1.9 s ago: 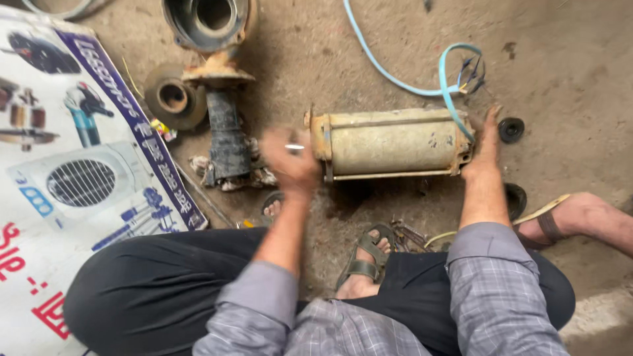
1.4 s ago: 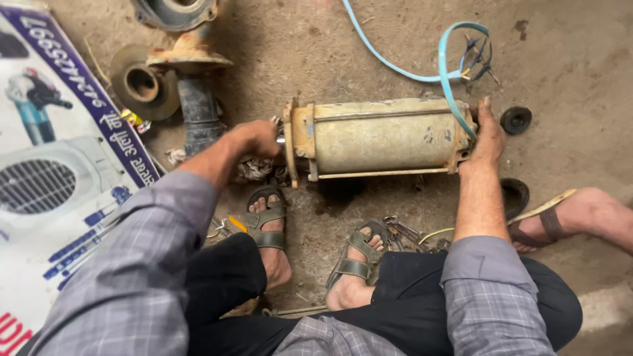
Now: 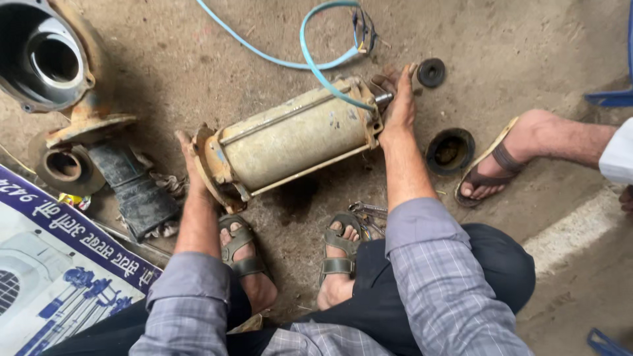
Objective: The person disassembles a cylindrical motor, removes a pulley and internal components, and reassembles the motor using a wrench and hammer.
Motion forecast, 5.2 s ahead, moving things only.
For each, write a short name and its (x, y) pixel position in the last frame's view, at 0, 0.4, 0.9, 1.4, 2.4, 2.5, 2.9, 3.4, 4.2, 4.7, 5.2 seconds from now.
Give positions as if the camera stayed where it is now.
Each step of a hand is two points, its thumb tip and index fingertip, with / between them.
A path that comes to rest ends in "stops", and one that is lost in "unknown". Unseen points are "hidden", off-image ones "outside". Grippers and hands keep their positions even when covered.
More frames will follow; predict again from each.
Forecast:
cylindrical motor with blue cable: (294, 140) (294, 133) (306, 143) (355, 153) (298, 147) (293, 138) (257, 161) (266, 159) stops
small dark metal ring part: hidden hidden hidden (499, 145) (318, 114) (316, 121) hidden hidden hidden hidden hidden
left hand: (170, 130)/(217, 119) (215, 147)/(214, 156) (226, 132)/(216, 146) (261, 124)/(253, 135) (254, 80)/(264, 85) (242, 79)/(246, 78) (205, 115)/(203, 103) (270, 187)/(236, 73) (260, 199)/(246, 81) (267, 192)/(249, 79) (260, 191)/(252, 84)
right hand: (415, 56)/(382, 56) (400, 39)/(386, 49) (428, 88)/(416, 86) (536, 145)/(507, 141) (365, 140)/(334, 109) (363, 144)/(334, 110) (314, 160)/(315, 137) (278, 181)/(276, 148) (281, 181)/(286, 151) (284, 176)/(281, 165) (274, 180)/(268, 168)

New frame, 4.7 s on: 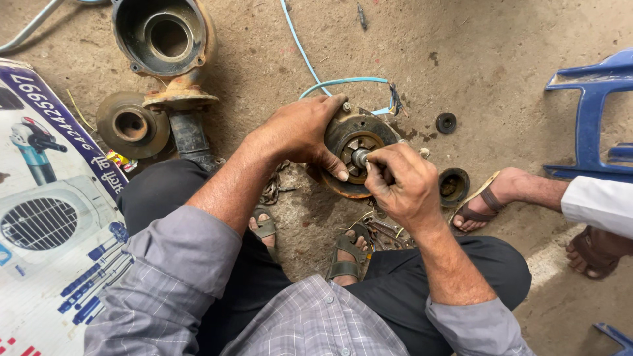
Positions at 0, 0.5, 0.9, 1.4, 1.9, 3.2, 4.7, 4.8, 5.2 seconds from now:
cylindrical motor with blue cable: (356, 153) (356, 152) (351, 155) (354, 152) (335, 146) (335, 151) (344, 133) stops
left hand: (339, 181)/(342, 94) (334, 180)/(341, 99) (330, 177)/(340, 107) (331, 179)/(338, 107) (310, 170)/(318, 115) (323, 173)/(315, 97) (356, 131)/(331, 135) (351, 132)/(331, 132) (344, 129)/(345, 127)
right hand: (370, 167)/(374, 157) (365, 167)/(369, 156) (359, 170)/(375, 172) (370, 175)/(371, 164) (350, 169)/(361, 170) (383, 253)/(389, 257) (378, 112)/(379, 103) (378, 110)/(380, 101) (370, 105)/(373, 95)

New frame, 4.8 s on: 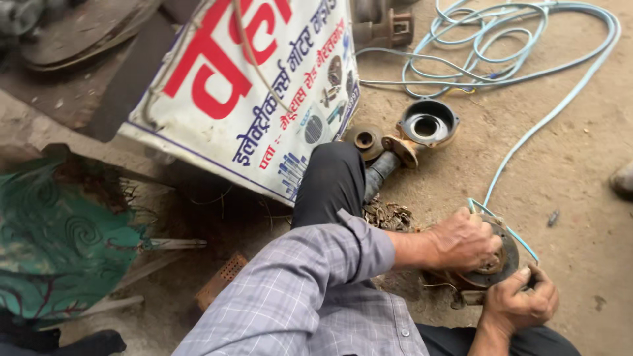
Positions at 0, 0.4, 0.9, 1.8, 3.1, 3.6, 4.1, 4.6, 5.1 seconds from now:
cylindrical motor with blue cable: (487, 259) (482, 258) (480, 261) (481, 262) (489, 271) (487, 269) (489, 273) (488, 274) (479, 267)
small dark metal ring part: hidden hidden hidden hidden (573, 303) hidden hidden hidden outside
left hand: (492, 259)/(478, 247) (487, 257)/(488, 257) (487, 253)/(472, 246) (475, 261)/(486, 258) (485, 271)/(498, 265) (483, 269)/(489, 261) (490, 272)/(492, 261) (493, 259)/(480, 257) (470, 256)/(466, 249)
right hand: (520, 279)/(526, 277) (517, 267)/(526, 266) (520, 272)/(525, 271) (518, 274)/(522, 271) (564, 286)/(572, 287) outside outside outside outside

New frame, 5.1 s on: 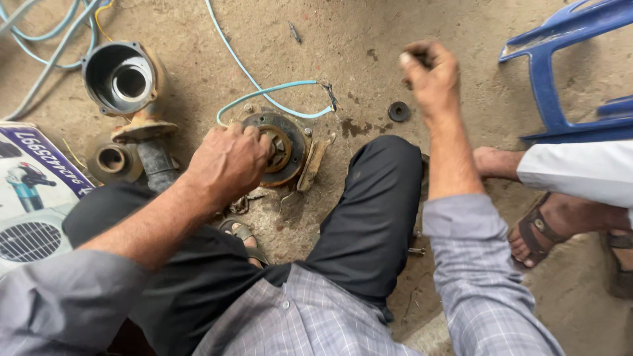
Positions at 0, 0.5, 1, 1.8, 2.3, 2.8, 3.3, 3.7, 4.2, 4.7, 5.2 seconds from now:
cylindrical motor with blue cable: (277, 150) (266, 148) (279, 139) (297, 137) (272, 155) (256, 154) (261, 160) (261, 163) (241, 159) (260, 159) (274, 157)
small dark metal ring part: (420, 59) (347, 50) (279, 42) (386, 61) (407, 112) (420, 146) (396, 145) (401, 148) hidden hidden hidden
left hand: (261, 152)/(255, 150) (263, 144)/(250, 156) (265, 137)/(259, 138) (276, 148)/(269, 148) (255, 161)/(252, 156) (262, 153)/(243, 156) (259, 170)/(238, 162) (256, 171)/(236, 168) (237, 168)/(217, 180) (262, 158)/(247, 163) (264, 162)/(247, 155)
right hand: (399, 57)/(404, 43) outside (263, 44)/(267, 51) (370, 60)/(368, 48) (433, 143)/(432, 142) (426, 129)/(420, 132) (383, 147)/(384, 144) (393, 149)/(396, 145) (416, 185)/(418, 182) (412, 255)/(415, 248) (407, 254)/(411, 242)

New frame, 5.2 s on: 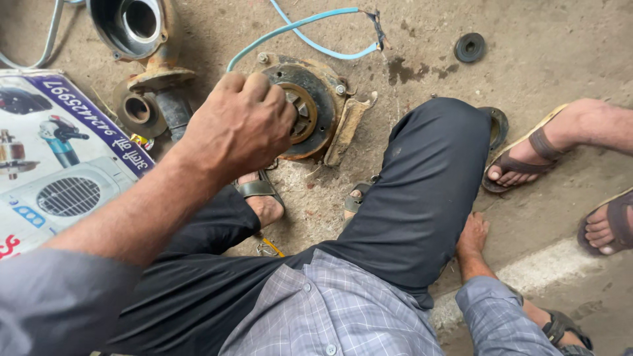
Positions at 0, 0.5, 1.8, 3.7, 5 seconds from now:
cylindrical motor with blue cable: (302, 111) (292, 98) (292, 98) (292, 98) (336, 90)
tubular socket wrench: hidden (460, 251) (307, 148) outside (226, 81)
left hand: (283, 125)/(263, 116) (286, 128)/(268, 101) (283, 121)/(300, 120) outside (256, 107)/(241, 83)
right hand: (450, 219)/(457, 206) (455, 255)/(457, 249) (320, 183)/(321, 189) unknown

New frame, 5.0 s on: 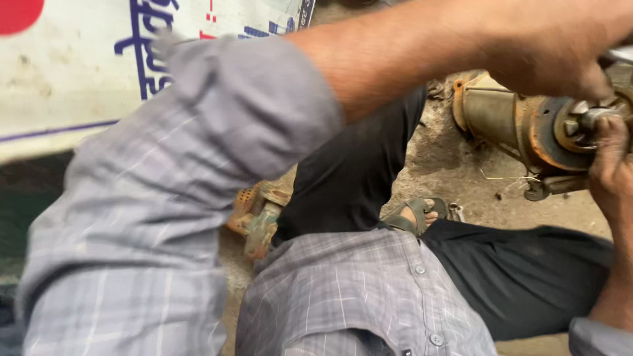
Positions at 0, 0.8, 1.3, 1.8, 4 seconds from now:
cylindrical motor with blue cable: (544, 129) (553, 93) (562, 108) (553, 134) (587, 84)
tubular socket wrench: (619, 55) (573, 79) (600, 81) outside hidden
thin metal rod tool: hidden (408, 312) (424, 318) hidden hidden
left hand: (613, 104)/(620, 69) (542, 100)/(565, 85) (577, 109)/(596, 109) (595, 127)/outside outside
right hand: (589, 139)/(594, 147) (411, 304)/(405, 303) (433, 321)/(433, 320) (625, 131)/outside outside

